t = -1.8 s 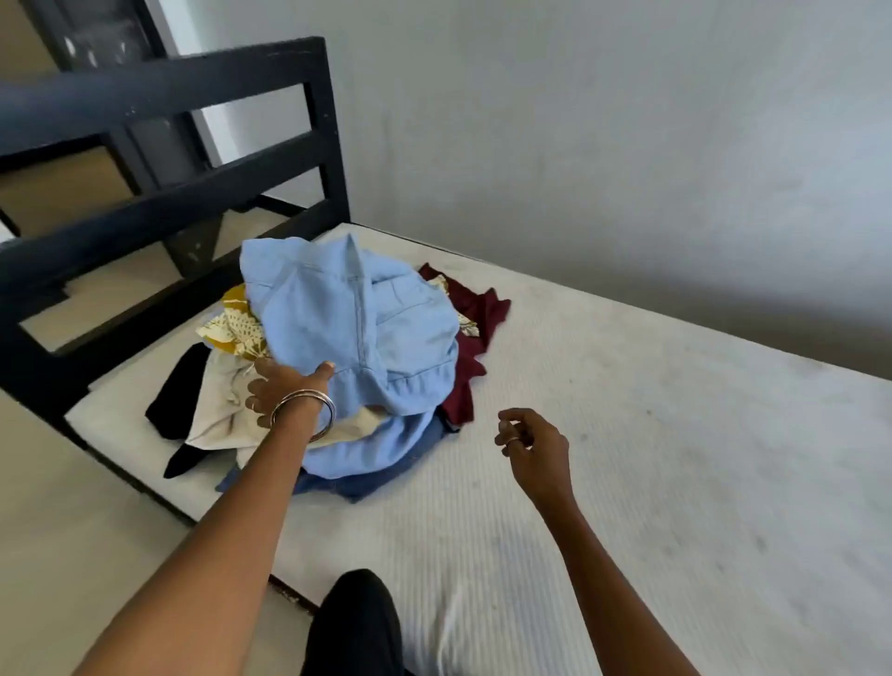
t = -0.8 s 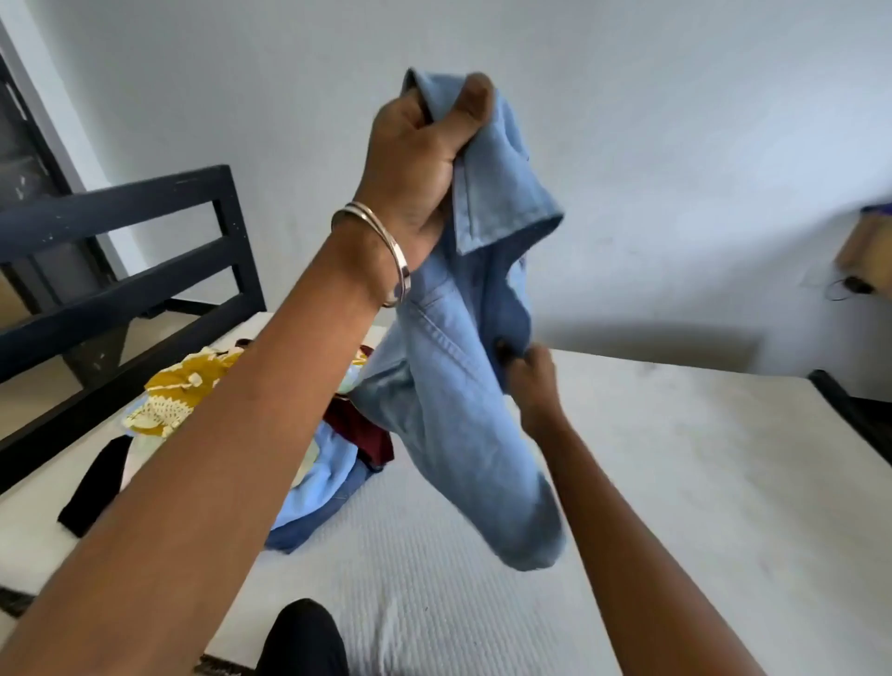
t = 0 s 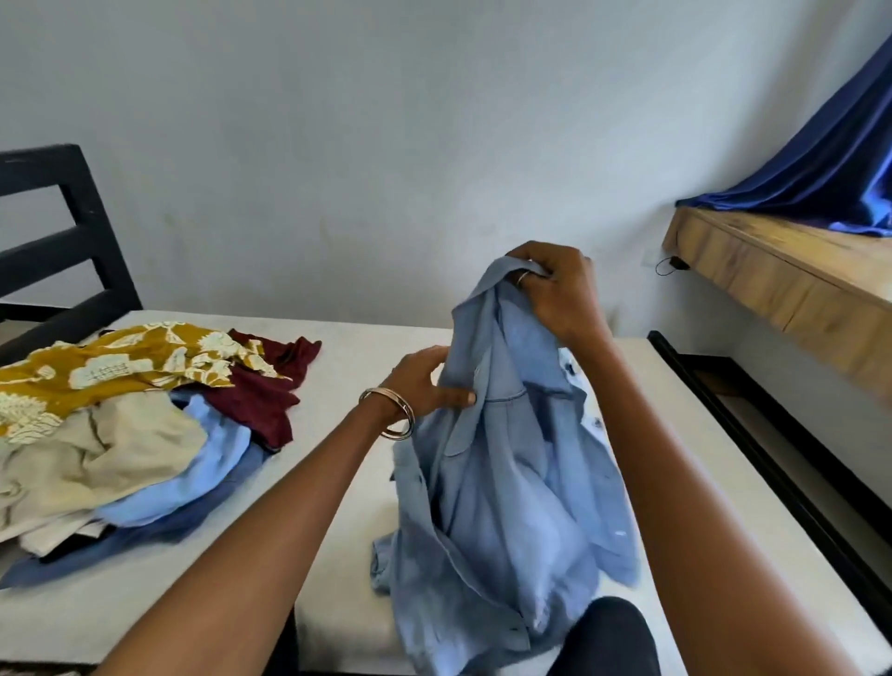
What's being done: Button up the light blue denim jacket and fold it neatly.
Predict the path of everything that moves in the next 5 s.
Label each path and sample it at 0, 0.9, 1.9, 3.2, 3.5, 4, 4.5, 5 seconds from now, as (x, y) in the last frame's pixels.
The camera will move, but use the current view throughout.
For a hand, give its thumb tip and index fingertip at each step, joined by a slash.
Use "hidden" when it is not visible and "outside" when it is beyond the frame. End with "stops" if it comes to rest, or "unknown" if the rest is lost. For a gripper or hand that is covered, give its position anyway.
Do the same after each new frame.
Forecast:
light blue denim jacket: (505, 481) (438, 452) (436, 500) (424, 529) (422, 540) (419, 507) (413, 515) (407, 523)
left hand: (481, 402)/(467, 364) (332, 303)/(333, 307) (395, 448)/(393, 446) (379, 473)/(377, 461) (385, 452)/(384, 473) (333, 419)/(331, 388) (323, 402)/(325, 384) (312, 413)/(309, 398)
right hand: (520, 273)/(502, 269) (542, 276)/(562, 310) (476, 457)/(481, 469) (464, 475)/(480, 471) (406, 522)/(448, 504) (531, 440)/(520, 440) (492, 467)/(511, 461) (506, 481)/(485, 461)

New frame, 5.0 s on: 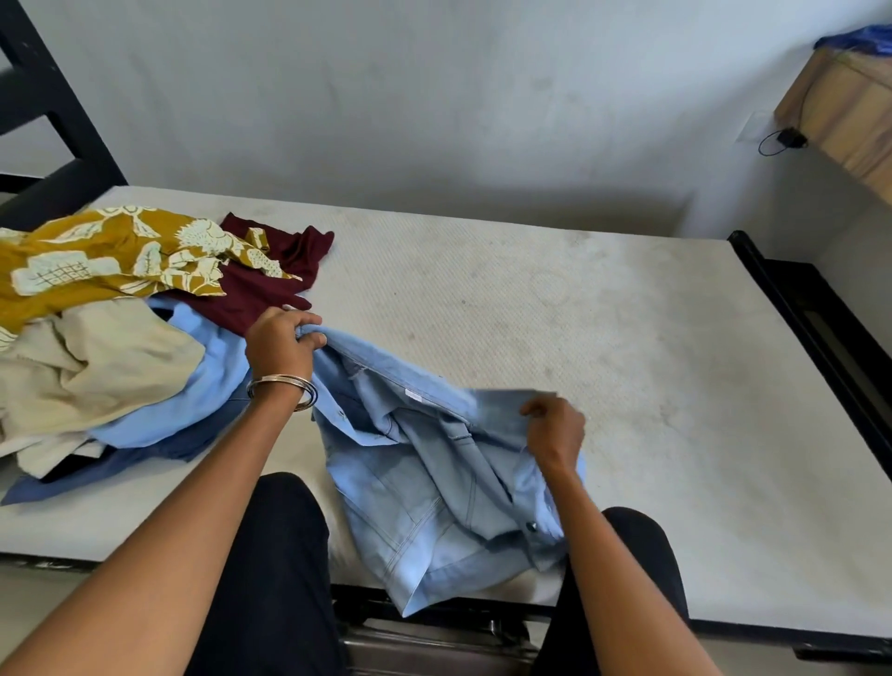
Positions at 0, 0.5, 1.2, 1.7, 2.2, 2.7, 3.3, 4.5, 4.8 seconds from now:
light blue denim jacket: (435, 471) (450, 459) (451, 484) (448, 488) (452, 492) (457, 493) (457, 494) (458, 438) (464, 438)
left hand: (317, 337)/(311, 318) (308, 326)/(302, 319) (426, 438)/(395, 398) (427, 443)/(406, 418) (453, 445)/(429, 404) (460, 447)/(442, 406) (448, 444)/(449, 418) (449, 485)/(414, 468) (405, 488)/(401, 478)
right hand: (554, 426)/(529, 399) (588, 378)/(595, 379) (489, 447)/(515, 402) (466, 447)/(486, 422) (470, 446)/(491, 414) (459, 446)/(485, 407) (473, 454)/(480, 410) (453, 462)/(464, 442) (500, 509)/(499, 453)

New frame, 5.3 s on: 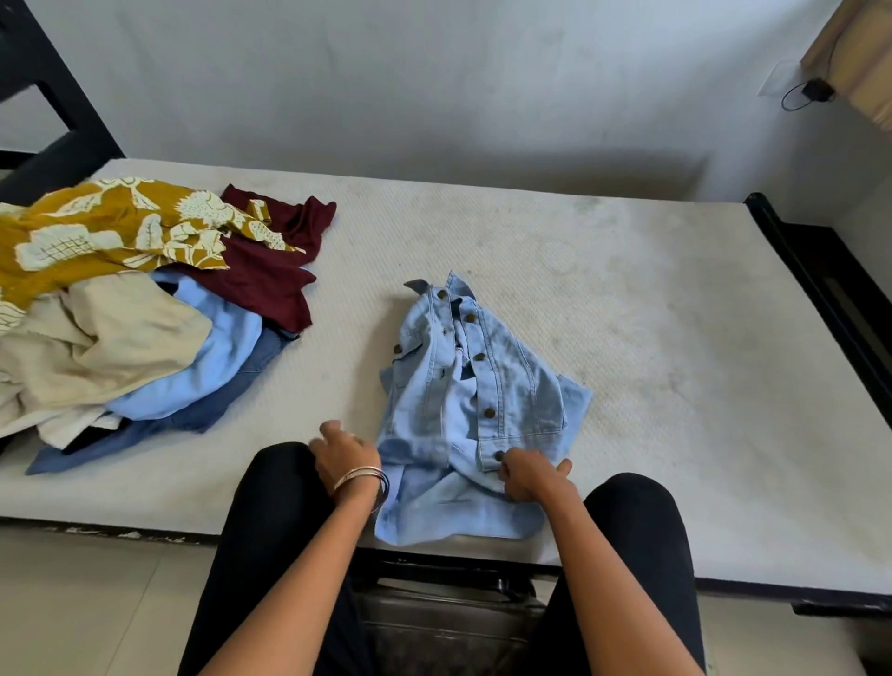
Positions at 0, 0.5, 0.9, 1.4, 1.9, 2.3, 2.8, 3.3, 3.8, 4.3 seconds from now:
left hand: (354, 443)/(346, 431) (460, 511)/(422, 478) (438, 460)/(435, 457) (474, 449)/(465, 427) (468, 445)/(467, 407) (484, 440)/(461, 397) (472, 431)/(467, 385) (468, 421)/(445, 361) (483, 414)/(457, 368) (473, 427)/(471, 424)
right hand: (514, 474)/(504, 474) (509, 466)/(500, 466) (488, 469)/(482, 462) (494, 468)/(489, 446) (506, 463)/(501, 429) (491, 442)/(491, 414) (496, 430)/(499, 385) (483, 425)/(497, 384) (497, 420)/(541, 380) (485, 422)/(501, 367)

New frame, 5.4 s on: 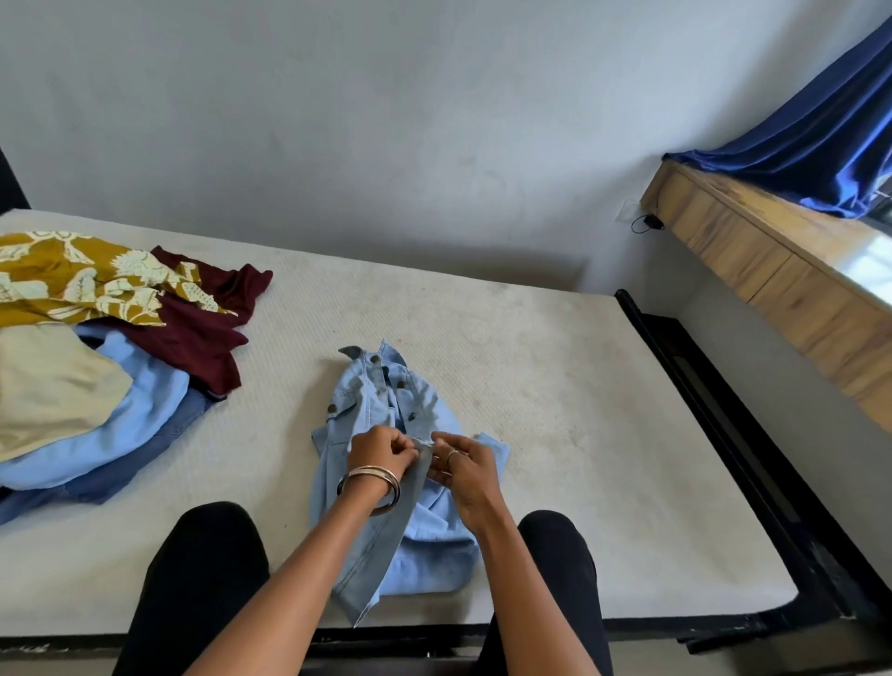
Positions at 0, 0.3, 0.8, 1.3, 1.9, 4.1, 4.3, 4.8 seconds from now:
light blue denim jacket: (404, 467) (403, 466) (411, 468) (406, 465) (414, 465) (400, 438) (424, 295) (414, 322)
left hand: (416, 456)/(414, 453) (423, 464)/(418, 452) (419, 452)/(417, 450) (386, 409)/(403, 410) (369, 481)/(361, 465) (284, 336)/(291, 332) (304, 179)/(316, 145) (242, 333)/(268, 321)
right hand: (433, 449)/(429, 444) (430, 461)/(433, 443) (438, 443)/(443, 428) (458, 455)/(455, 458) (496, 381)/(486, 393) (513, 401)/(502, 394) (551, 247)/(558, 207) (551, 402)/(530, 375)

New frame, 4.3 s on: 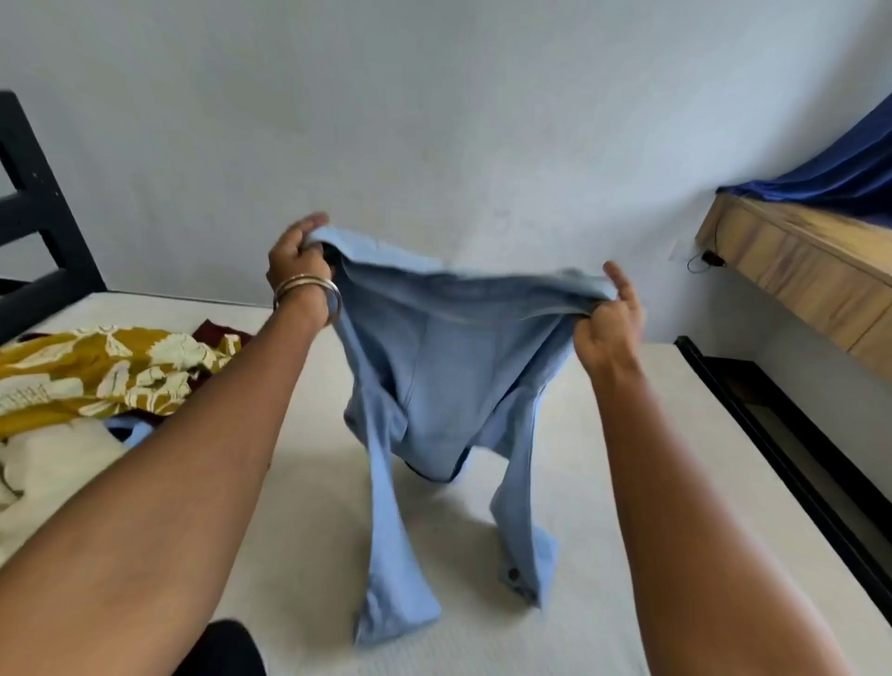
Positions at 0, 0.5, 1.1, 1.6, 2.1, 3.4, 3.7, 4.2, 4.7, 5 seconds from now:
light blue denim jacket: (449, 369) (439, 400) (429, 529) (431, 513) (427, 516) stops
left hand: (318, 261)/(329, 227) (249, 429)/(279, 413) (368, 599)/(372, 587) (408, 573)/(397, 577) (408, 589)/(403, 589) (391, 651)/(396, 634) (401, 630)/(400, 617) (397, 623)/(392, 622) (423, 591)/(400, 580) (394, 591)/(391, 589)
right hand: (588, 316)/(594, 270) (602, 497)/(574, 462) (474, 629)/(461, 606) (421, 588)/(426, 578) (418, 596)/(411, 583) (398, 654)/(405, 655) (410, 637)/(411, 624) (405, 651)/(409, 632) (436, 596)/(425, 587) (415, 603)/(417, 593)

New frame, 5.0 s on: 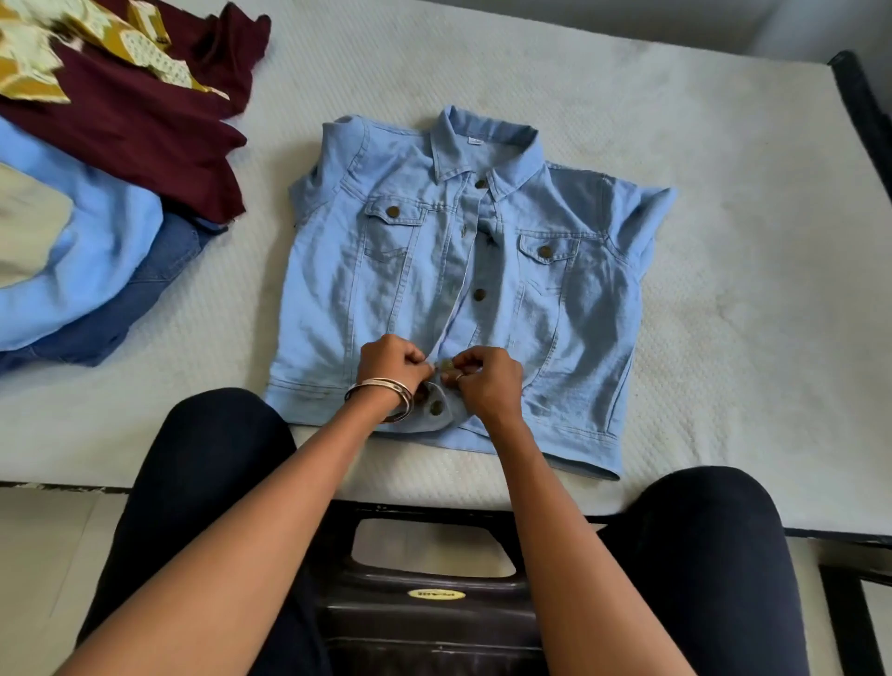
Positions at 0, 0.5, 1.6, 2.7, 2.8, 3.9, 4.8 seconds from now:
left hand: (425, 366)/(421, 364) (431, 357)/(430, 355) (429, 368)/(436, 362) (450, 291)/(443, 294) (451, 291)/(447, 295) (470, 306)/(458, 303) (462, 293)/(454, 309)
right hand: (449, 379)/(452, 370) (453, 363)/(446, 358) (457, 376)/(456, 371) (475, 305)/(469, 295) (474, 307)/(467, 296) (464, 282)/(461, 304) (475, 306)/(473, 306)

